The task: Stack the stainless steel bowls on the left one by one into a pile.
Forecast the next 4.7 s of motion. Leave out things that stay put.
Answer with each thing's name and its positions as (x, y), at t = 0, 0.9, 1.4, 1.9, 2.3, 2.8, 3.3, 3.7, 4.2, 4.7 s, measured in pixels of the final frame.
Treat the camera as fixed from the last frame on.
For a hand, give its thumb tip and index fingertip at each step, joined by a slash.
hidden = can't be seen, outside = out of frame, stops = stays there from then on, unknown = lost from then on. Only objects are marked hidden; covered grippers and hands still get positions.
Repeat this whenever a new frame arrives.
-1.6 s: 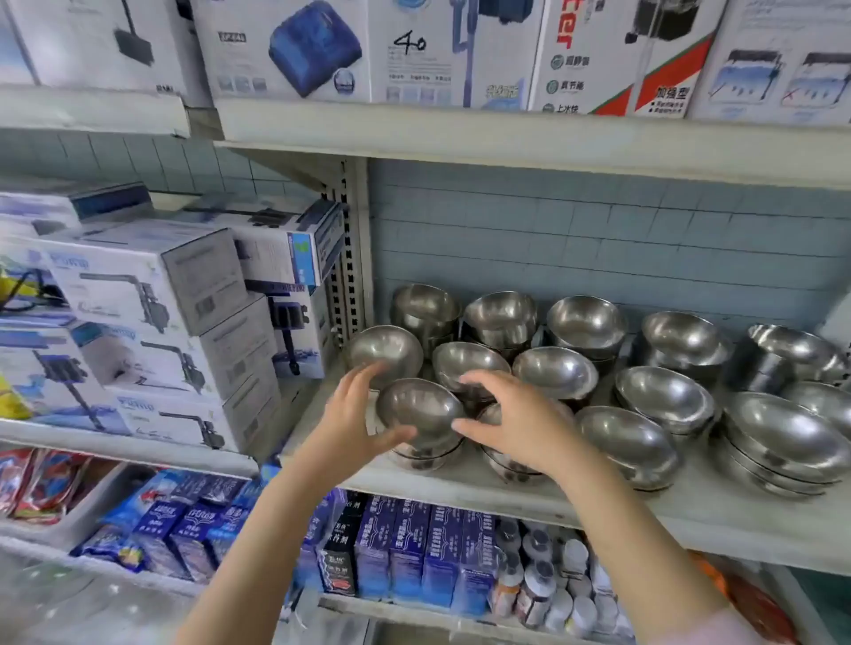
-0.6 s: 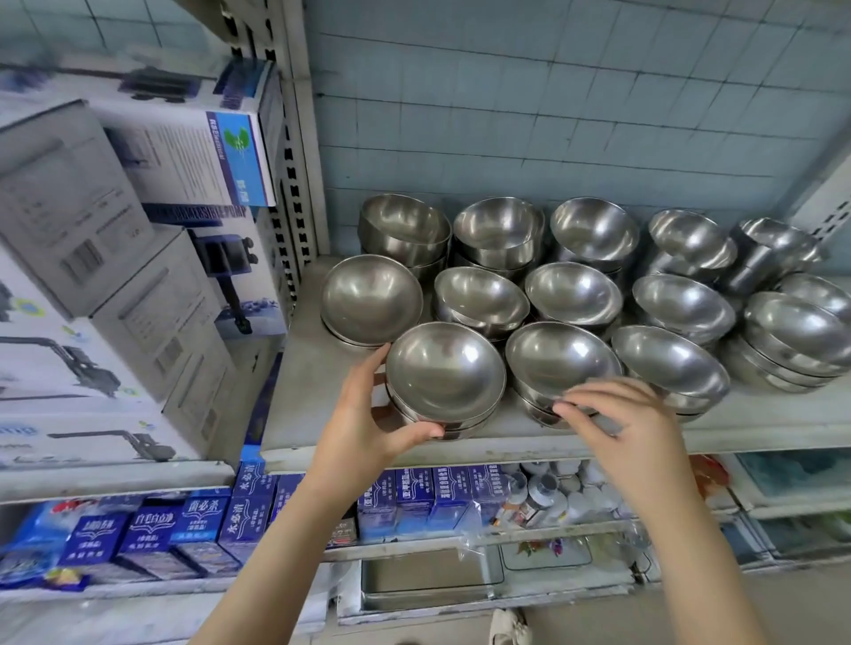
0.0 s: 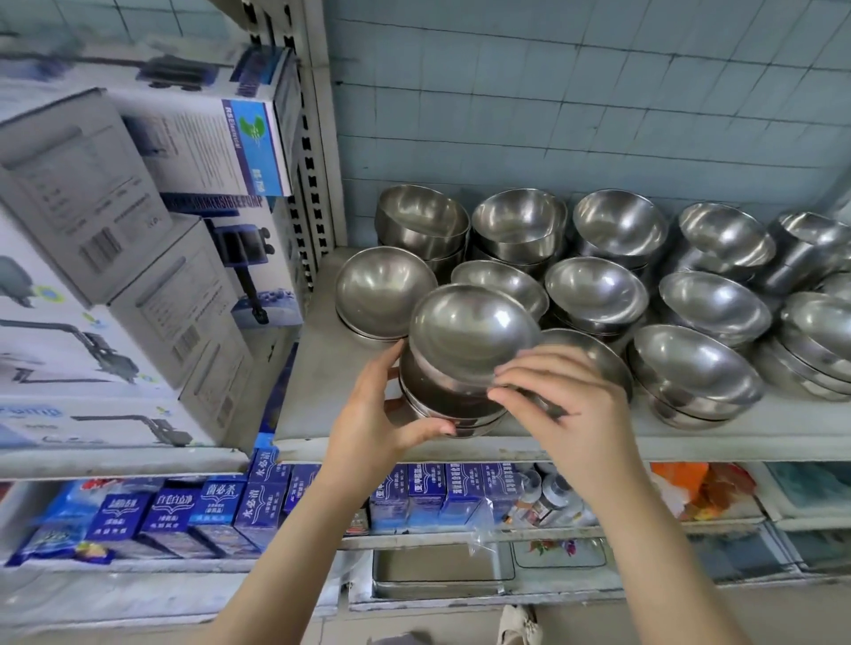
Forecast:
shallow steel bowl: (473, 336) (461, 356) (463, 356) (446, 399) (451, 405) stops
shallow steel bowl: (588, 359) (588, 359) (601, 350) (463, 329) (459, 340) (463, 339) (461, 337) (462, 339) (457, 393) (456, 391)
shallow steel bowl: (384, 290) (384, 290) (384, 290) (384, 290) (384, 290) (384, 291) (377, 287) (392, 254) (465, 325) (466, 328)
shallow steel bowl: (368, 336) (368, 336) (368, 336) (368, 336) (368, 336) (368, 336) (368, 336) (368, 336) (368, 336) (377, 304)
left hand: (461, 428)/(410, 342) (457, 426)/(406, 341) (455, 428)/(403, 348) (458, 425)/(406, 347) (457, 430)/(407, 342) (385, 336)/(335, 266) (381, 327)/(342, 264) (373, 295)/(341, 244) (441, 373)/(421, 299) (386, 351)/(330, 269)
right hand: (493, 387)/(496, 376) (564, 444)/(564, 411) (613, 406)/(616, 387) (493, 387)/(488, 379) (487, 407)/(483, 357) (461, 435)/(513, 342) (469, 431)/(506, 345) (468, 433)/(506, 343) (469, 432)/(502, 348) (469, 432)/(499, 351)

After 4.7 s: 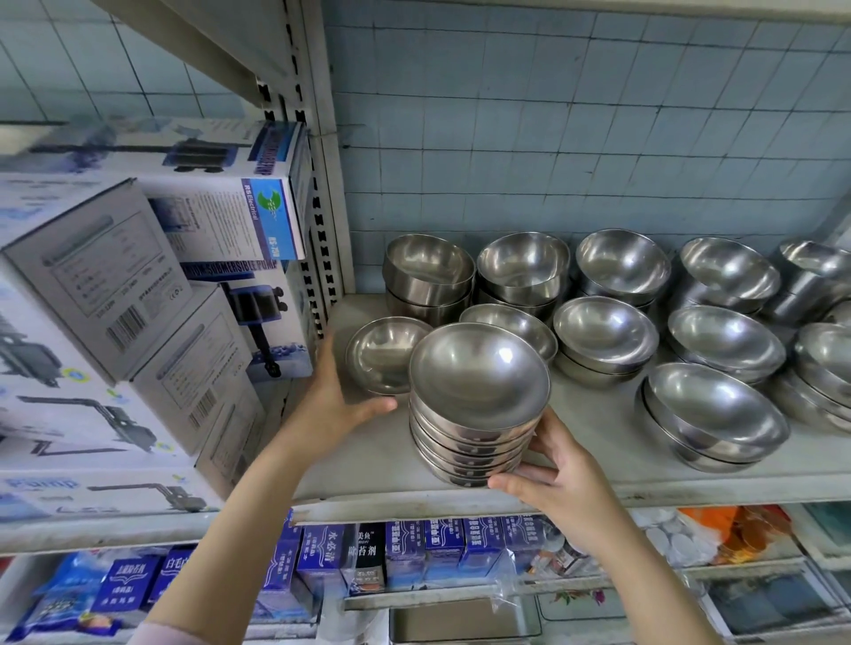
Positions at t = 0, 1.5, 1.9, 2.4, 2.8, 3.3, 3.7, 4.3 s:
short stack of steel bowls: (467, 472) (389, 399) stops
shallow steel bowl: (469, 457) (389, 384) stops
shallow steel bowl: (472, 444) (388, 371) stops
shallow steel bowl: (479, 378) (387, 323) stops
shallow steel bowl: (388, 354) (391, 467) (476, 437) (474, 482) (476, 480) (482, 485) (487, 485) (512, 436)
shallow steel bowl: (516, 327) (516, 327) (516, 336) (488, 422) (484, 422) (490, 422) (495, 425) (529, 422)
shallow steel bowl: (512, 358) (512, 358) (512, 358) (512, 358) (512, 358) (512, 358) (555, 344) (567, 363)
left hand: (399, 402)/(340, 321) (401, 537)/(348, 443) (487, 496)/(438, 403) (486, 500)/(427, 410) (484, 501)/(426, 412) (481, 499)/(430, 422) (484, 498)/(438, 420) (535, 454)/(460, 397)
right hand: (488, 486)/(512, 397) (529, 374)/(541, 345) (532, 369)/(531, 358) (529, 470)/(523, 459) (530, 473)/(516, 448) (538, 387)/(513, 366) (543, 382)/(537, 368) (565, 409)/(563, 404)

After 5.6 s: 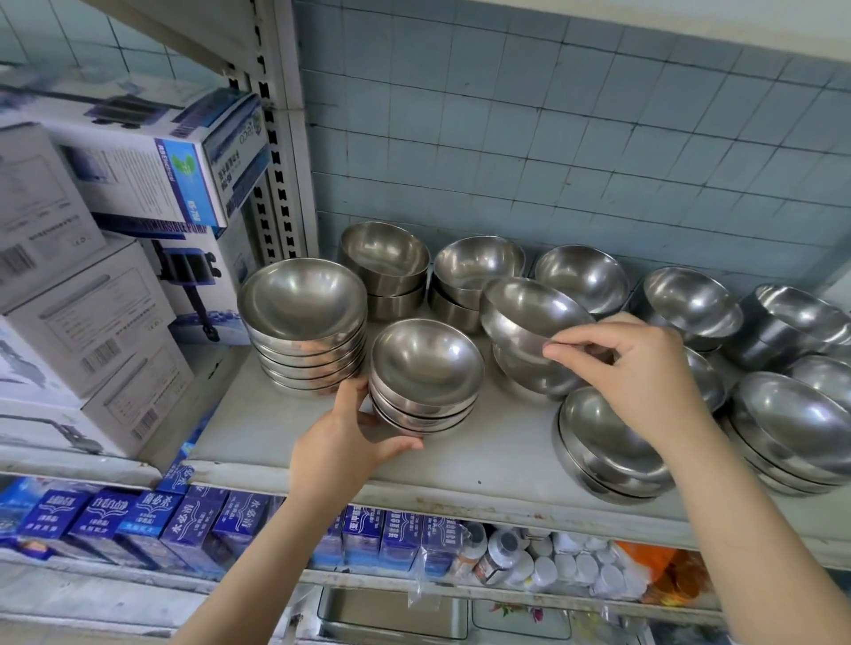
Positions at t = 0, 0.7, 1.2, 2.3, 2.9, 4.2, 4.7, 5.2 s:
shallow steel bowl: (420, 424) (415, 428) (417, 425) (415, 429) (417, 418) (429, 403) stops
shallow steel bowl: (422, 412) (416, 415) (419, 413) (418, 417) (422, 408) (427, 390) stops
shallow steel bowl: (427, 364) (414, 404) (420, 400) (415, 404) (418, 395) (428, 376) stops
shallow steel bowl: (535, 319) (427, 350) (432, 350) (421, 376) (428, 381) (430, 361) stops
shallow steel bowl: (535, 372) (535, 372) (531, 357) (443, 303) (438, 332) (438, 317) stops
short stack of steel bowls: (613, 446) (613, 446) (613, 446) (613, 446) (613, 446) (576, 412) (567, 401) (566, 400)
shallow steel bowl: (701, 378) (701, 378) (701, 378) (701, 378) (701, 378) (701, 378) (670, 374) (670, 346)
left hand: (426, 441)/(367, 379) (424, 443)/(365, 381) (424, 441)/(366, 378) (417, 444)/(365, 378) (411, 430)/(366, 379) (556, 473)/(519, 388) (553, 459)/(515, 378) (557, 458)/(509, 374)
right hand: (545, 353)/(547, 345) (443, 402)/(443, 393) (529, 389)/(527, 369) (473, 357)/(466, 350) (477, 400)/(482, 345) (580, 466)/(604, 363) (661, 419)/(661, 395) (688, 397)/(689, 390)

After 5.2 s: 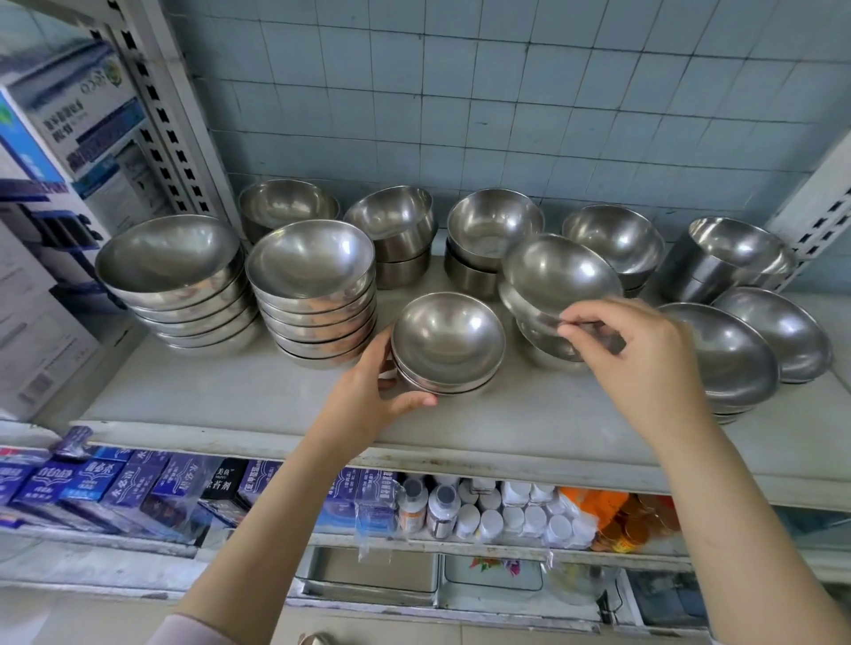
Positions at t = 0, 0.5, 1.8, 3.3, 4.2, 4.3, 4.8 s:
short stack of steel bowls: (448, 343) (430, 393) (442, 394) (444, 390) (432, 383) stops
shallow steel bowl: (560, 281) (450, 326) (449, 328) (445, 366) stops
shallow steel bowl: (549, 348) (549, 348) (534, 267) (449, 316) (442, 344) (442, 349) (450, 350)
shallow steel bowl: (722, 351) (722, 351) (722, 351) (703, 352) (451, 279) (451, 293) (462, 300)
left hand: (440, 401)/(405, 322) (438, 403)/(405, 332) (441, 404)/(400, 336) (438, 405)/(400, 340) (439, 405)/(400, 338) (439, 405)/(400, 338) (435, 401)/(396, 331)
right hand: (567, 331)/(566, 323) (470, 378)/(467, 373) (541, 316)/(542, 305) (674, 402)/(681, 386) (458, 336)/(459, 328) (459, 344)/(460, 335) (458, 358)/(526, 272)

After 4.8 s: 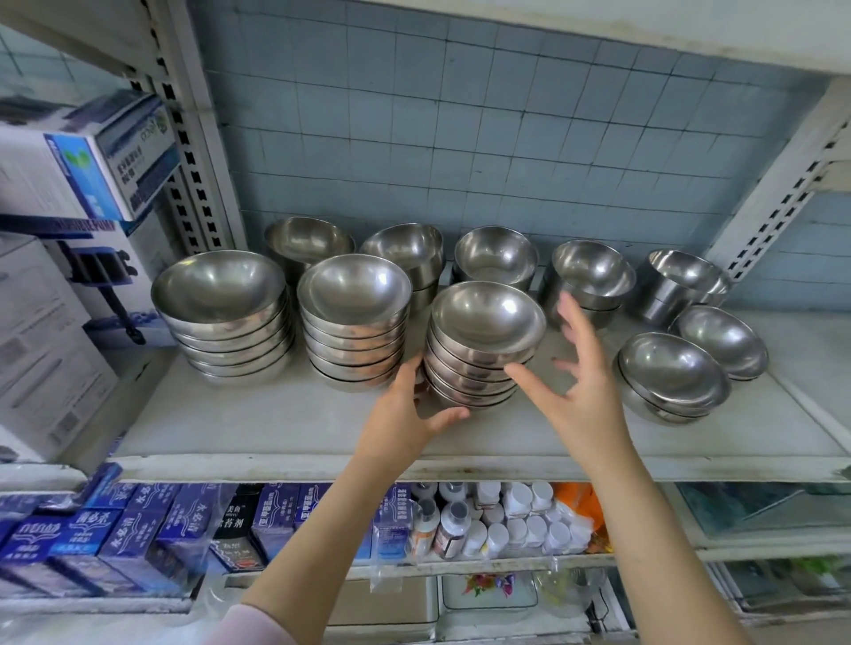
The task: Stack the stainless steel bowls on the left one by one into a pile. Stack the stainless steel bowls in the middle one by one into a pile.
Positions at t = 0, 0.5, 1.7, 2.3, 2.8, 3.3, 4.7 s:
short stack of steel bowls: (469, 395) (470, 382) (472, 373) stops
shallow steel bowl: (473, 379) (474, 365) (477, 356) stops
shallow steel bowl: (477, 366) (478, 351) (479, 341) stops
shallow steel bowl: (487, 322) (485, 306) stops
short stack of steel bowls: (672, 378) (672, 378) (727, 368) (706, 362) (688, 365) (669, 396) (655, 399)
shallow steel bowl: (722, 340) (722, 340) (722, 340) (724, 344) (710, 317) (650, 351) (637, 360)
shallow steel bowl: hidden hidden (823, 362) (823, 362) (823, 362) (823, 362) (750, 306)
left hand: (469, 413)/(422, 352) (457, 399)/(420, 336) (685, 420)/(643, 354) (665, 396)/(623, 338) (663, 402)/(621, 339) (654, 402)/(620, 338) (651, 402)/(623, 338)
right hand: (507, 368)/(555, 295) (536, 333)/(509, 325) (748, 381)/(747, 351) (744, 383)/(751, 376) (742, 361)/(750, 354) (690, 388)/(697, 381) (756, 351)/(761, 345)

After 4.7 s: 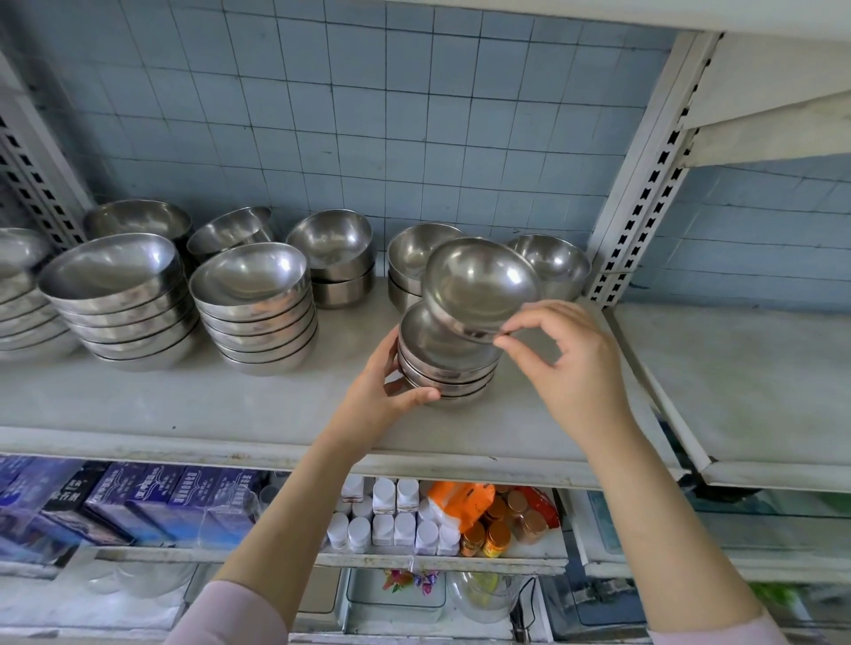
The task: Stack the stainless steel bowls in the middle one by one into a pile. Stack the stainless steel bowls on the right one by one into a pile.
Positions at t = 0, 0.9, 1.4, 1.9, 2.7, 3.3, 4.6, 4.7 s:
short stack of steel bowls: (444, 391) (440, 389) (360, 367) (360, 355) stops
shallow steel bowl: (443, 350) (444, 371) (364, 350) (359, 340) stops
shallow steel bowl: (481, 287) (452, 325) (377, 307) (362, 299) stops
stack of deep steel bowls: (552, 266) (552, 266) (552, 266) (552, 266) (542, 270) (562, 328) (559, 358) (560, 359)
deep steel bowl: (420, 253) (420, 253) (420, 253) (420, 253) (420, 253) (420, 253) (574, 288) (574, 290)
left hand: (438, 395)/(417, 325) (441, 393)/(401, 343) (363, 381)/(334, 345) (372, 399)/(366, 387) (559, 313)/(498, 267) (557, 388)/(509, 321) (555, 310)/(577, 305) (550, 314)/(572, 312)
right hand: (501, 339)/(510, 332) (514, 352)/(507, 331) (431, 325)/(421, 314) (475, 321)/(462, 318) (615, 302)/(613, 284) (593, 350)/(584, 298) (547, 380)/(587, 316) (548, 378)/(587, 317)

